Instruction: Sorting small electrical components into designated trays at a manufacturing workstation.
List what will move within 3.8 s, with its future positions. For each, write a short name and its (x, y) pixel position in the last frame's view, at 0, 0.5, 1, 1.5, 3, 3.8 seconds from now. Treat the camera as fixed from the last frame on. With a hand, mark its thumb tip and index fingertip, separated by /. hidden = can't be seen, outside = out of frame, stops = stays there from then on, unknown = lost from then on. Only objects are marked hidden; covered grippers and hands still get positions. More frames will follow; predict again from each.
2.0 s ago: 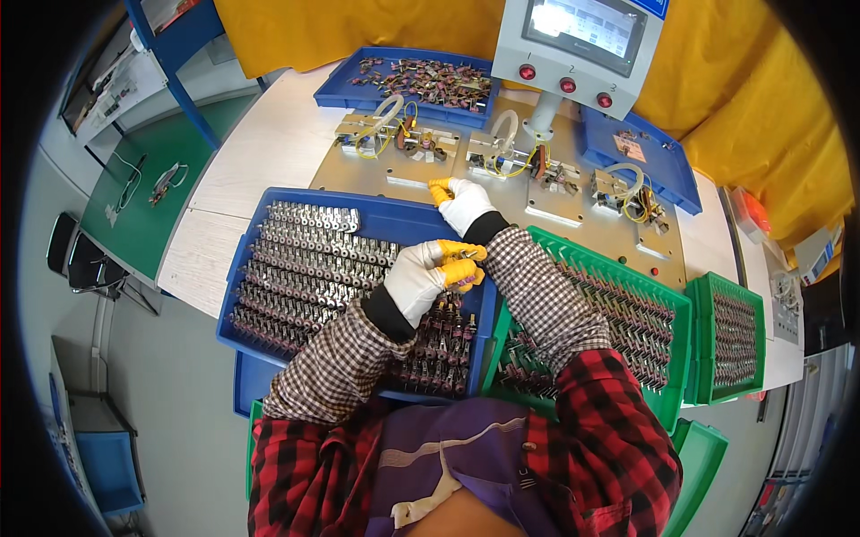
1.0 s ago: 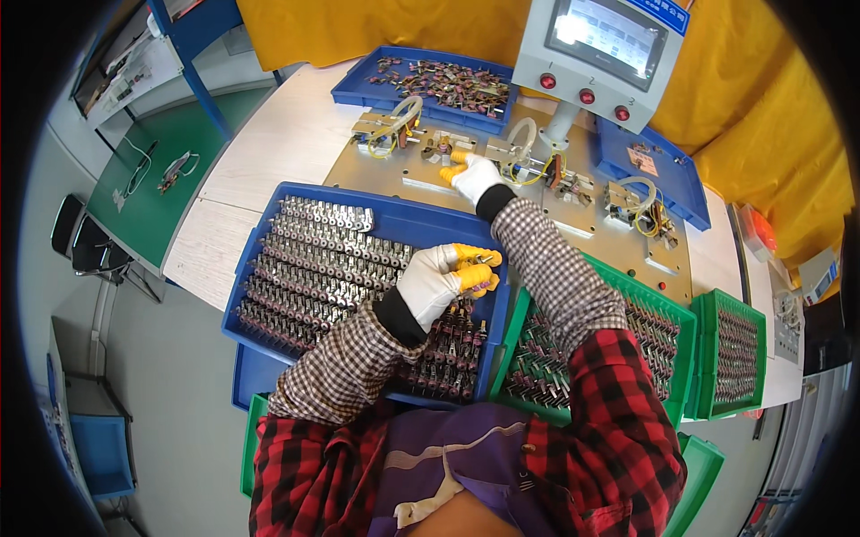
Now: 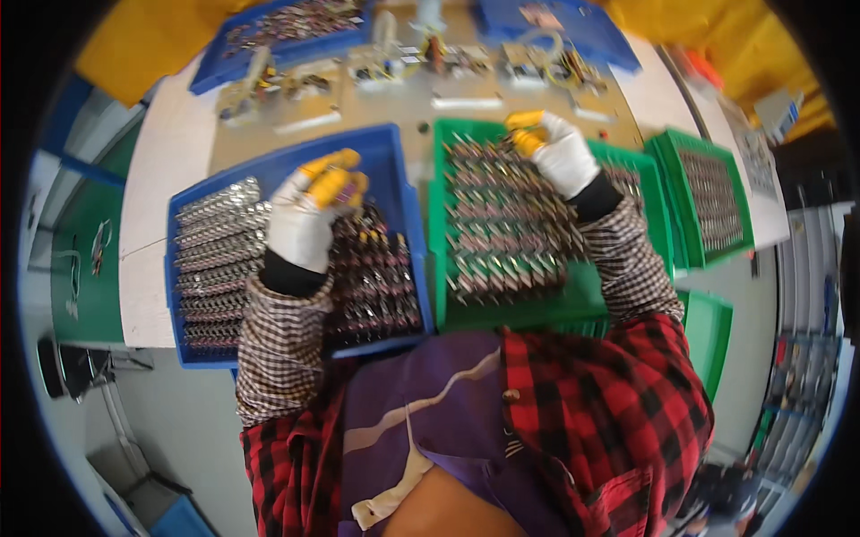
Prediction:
small metal and pink thermostat switch: (345, 192) (347, 189) (321, 183) hidden (295, 84) (295, 84)
small metal and pink thermostat switch: (512, 142) (572, 278) (564, 280) (564, 280) hidden hidden
left hand: (340, 178)/(345, 161) (323, 173)/(338, 153) (293, 172)/(309, 151) (266, 115)/(263, 109) (283, 145)/(268, 156) (304, 144)/(312, 145)
right hand: (516, 145)/(507, 132) (577, 278)/(574, 265) (617, 239)/(622, 229) (657, 210)/(662, 203) stops

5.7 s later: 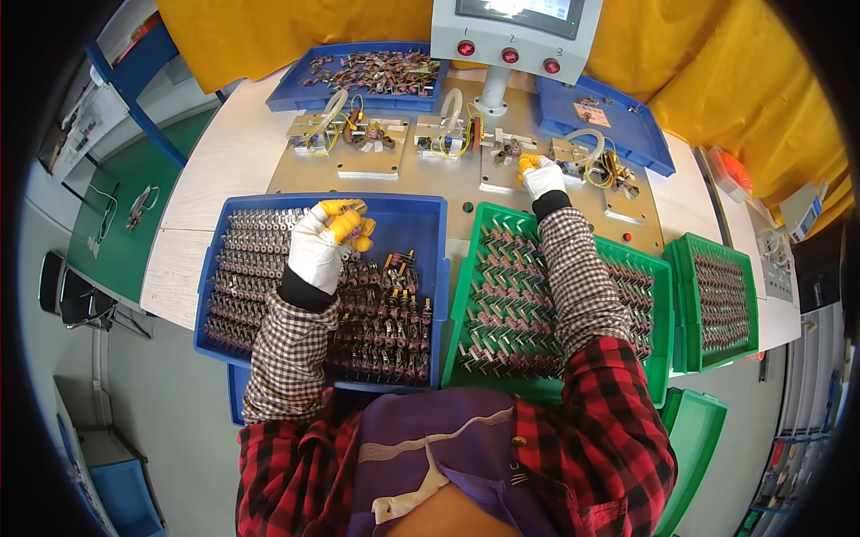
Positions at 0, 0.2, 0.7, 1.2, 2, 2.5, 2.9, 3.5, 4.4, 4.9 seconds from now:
small metal and pink thermostat switch: hidden (355, 229) (355, 227) (352, 226) (375, 244) (423, 277) (490, 168) (516, 148) (509, 148) (509, 148)
small metal and pink thermostat switch: (507, 149) (507, 149) (508, 149) (541, 228) (582, 358) hidden hidden hidden hidden hidden
small metal and pink thermostat switch: hidden hidden hidden hidden hidden hidden hidden hidden (358, 218) (370, 232)
right hand: (524, 158)/(525, 153) (522, 161)/(523, 156) (511, 147)/(513, 141) (556, 224)/(553, 214) (586, 362)/(588, 350) (448, 301)/(438, 274) (492, 177)/(491, 163) (518, 149)/(517, 145) (464, 201)/(480, 208) (569, 162)/(573, 167)

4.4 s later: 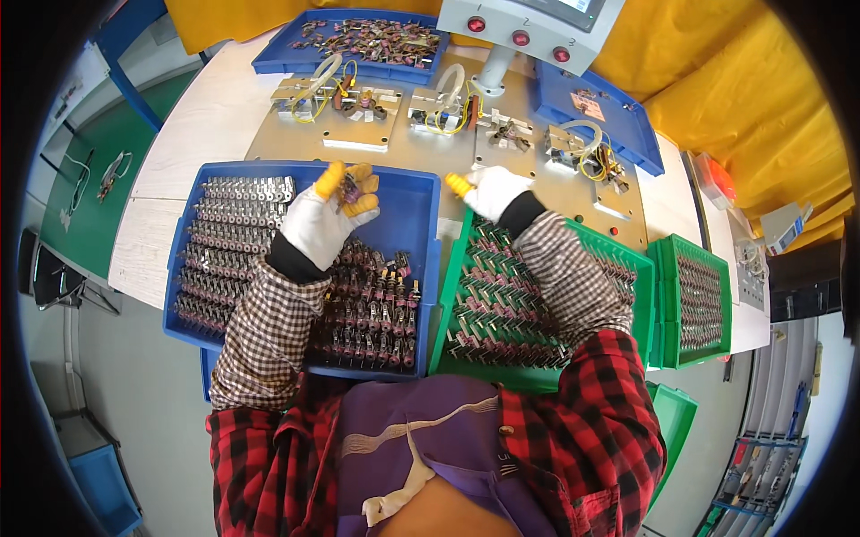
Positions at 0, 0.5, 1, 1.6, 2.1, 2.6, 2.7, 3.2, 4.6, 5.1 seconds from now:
small metal and pink thermostat switch: (349, 189) (367, 205) (368, 202) (370, 205) (370, 215) (381, 222) (384, 222) (400, 238) (612, 175) (614, 175)
small metal and pink thermostat switch: (613, 176) (613, 176) (616, 175) (619, 178) (617, 257) (586, 357) (581, 356) hidden hidden hidden
small metal and pink thermostat switch: hidden hidden hidden hidden hidden hidden hidden hidden (371, 218) (347, 196)
left hand: (348, 174)/(365, 171) (356, 189)/(367, 184) (355, 189)/(360, 183) (358, 188)/(365, 182) (361, 194)/(372, 193) (368, 196)/(383, 192) (371, 197)/(385, 193) (397, 215)/(407, 206) (389, 230)/(382, 218) (344, 185)/(341, 179)
right hand: (459, 180)/(473, 189) (565, 152)/(568, 157) (614, 179)/(615, 182) (611, 172)/(618, 168) (624, 256)/(623, 243) (587, 357)/(587, 349) (583, 356)/(585, 348) (560, 297)/(569, 274) (616, 179)/(614, 174) (613, 185)/(614, 185)

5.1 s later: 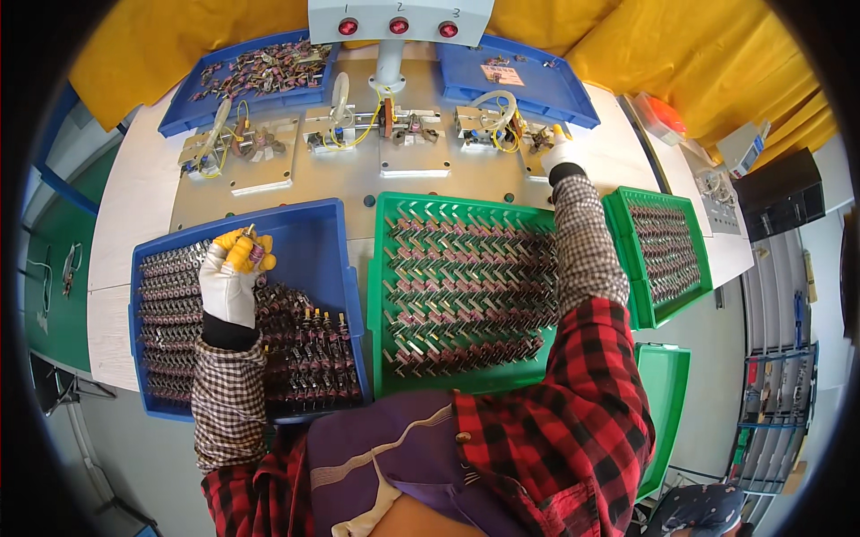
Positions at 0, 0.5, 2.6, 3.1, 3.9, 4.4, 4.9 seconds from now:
small metal and pink thermostat switch: (257, 144) (257, 144) (257, 144) (257, 144) (257, 133) (447, 197) (549, 341)
small metal and pink thermostat switch: (254, 250) (240, 258) (282, 285) (284, 284) (278, 279) (280, 298) (308, 296)
left hand: (247, 240)/(245, 235) (237, 241)/(238, 230) (304, 282)/(302, 261) (307, 281)/(305, 260) (301, 282)/(298, 261) (281, 273)/(282, 254) (270, 260)/(276, 245)
right hand: (546, 148)/(547, 148) (499, 189)/(515, 204) unknown

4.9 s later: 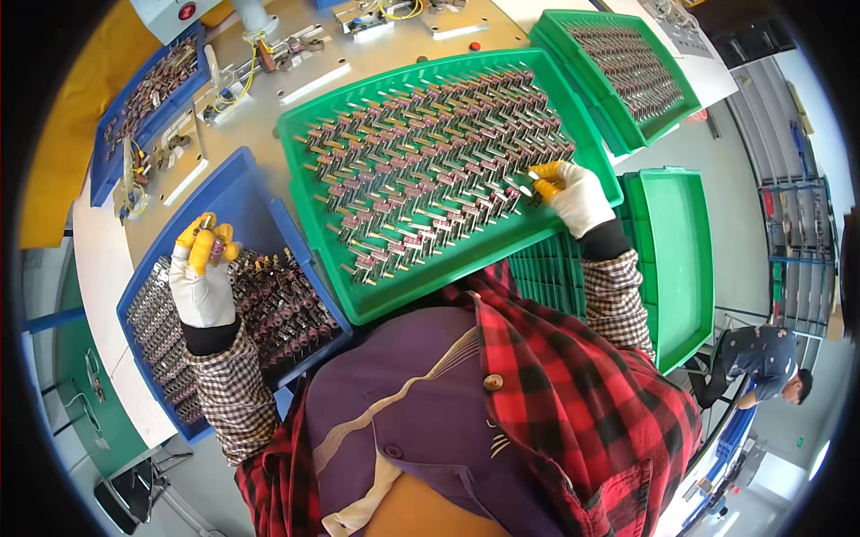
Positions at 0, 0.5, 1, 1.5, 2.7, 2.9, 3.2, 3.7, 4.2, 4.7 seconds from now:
small metal and pink thermostat switch: (216, 244) (185, 245) (147, 173) (173, 140) (164, 151) stops
small metal and pink thermostat switch: hidden hidden hidden hidden hidden hidden hidden (141, 229) (166, 250) (175, 244)
left hand: (199, 236)/(200, 220) (177, 241)/(179, 221) (154, 173)/(151, 168) (173, 144)/(168, 144) (162, 252)/(155, 267) (170, 258)/(157, 265) (183, 239)/(171, 237) (151, 224)/(147, 216) (163, 247)/(158, 235) (184, 238)/(174, 225)
right hand: (539, 186)/(535, 174) (558, 143)/(560, 132) (557, 83)/(565, 68) (575, 94)/(581, 83) (580, 95)/(580, 84) (573, 92)/(575, 80) (569, 85)/(572, 73) (559, 84)/(563, 69) (421, 35)/(420, 20) (304, 39)/(304, 34)

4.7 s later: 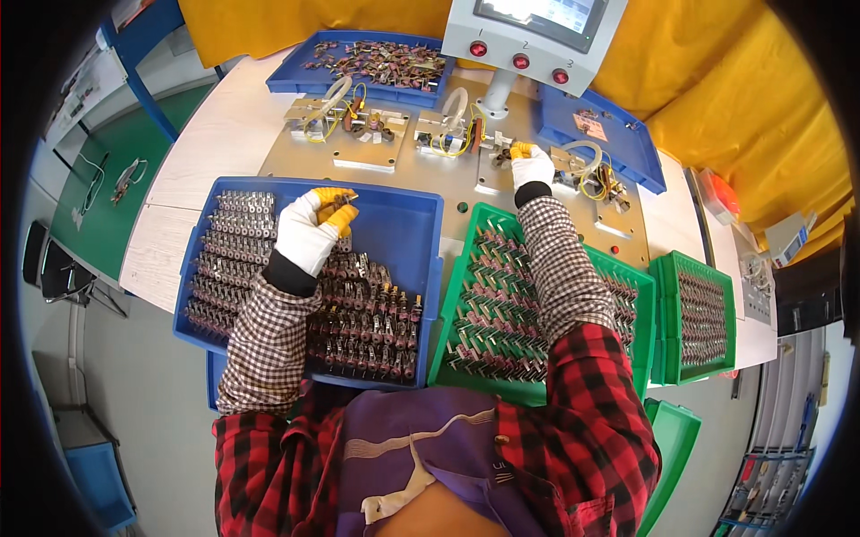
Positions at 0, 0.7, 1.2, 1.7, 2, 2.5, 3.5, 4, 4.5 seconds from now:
small metal and pink thermostat switch: (507, 153) (588, 262) (595, 376) hidden hidden hidden hidden hidden hidden
small metal and pink thermostat switch: (339, 208) (346, 214) (343, 215) (381, 246) (423, 297) (467, 186) (506, 155) (514, 154) (514, 154)
left hand: (350, 213)/(350, 195) (348, 217)/(349, 196) (340, 211)/(344, 196) (377, 252)/(385, 231) (425, 287)/(432, 282) (377, 225)/(368, 205) (385, 252)/(382, 225) (380, 248)/(381, 221) (370, 246)/(376, 224)
right hand: (515, 150)/(517, 146) (590, 260)/(590, 250) (597, 379)/(597, 368) (604, 370)/(609, 359) (475, 326)/(473, 300) (469, 196)/(466, 181) (511, 159)/(519, 163) (492, 177)/(497, 176) (620, 192)/(620, 195)

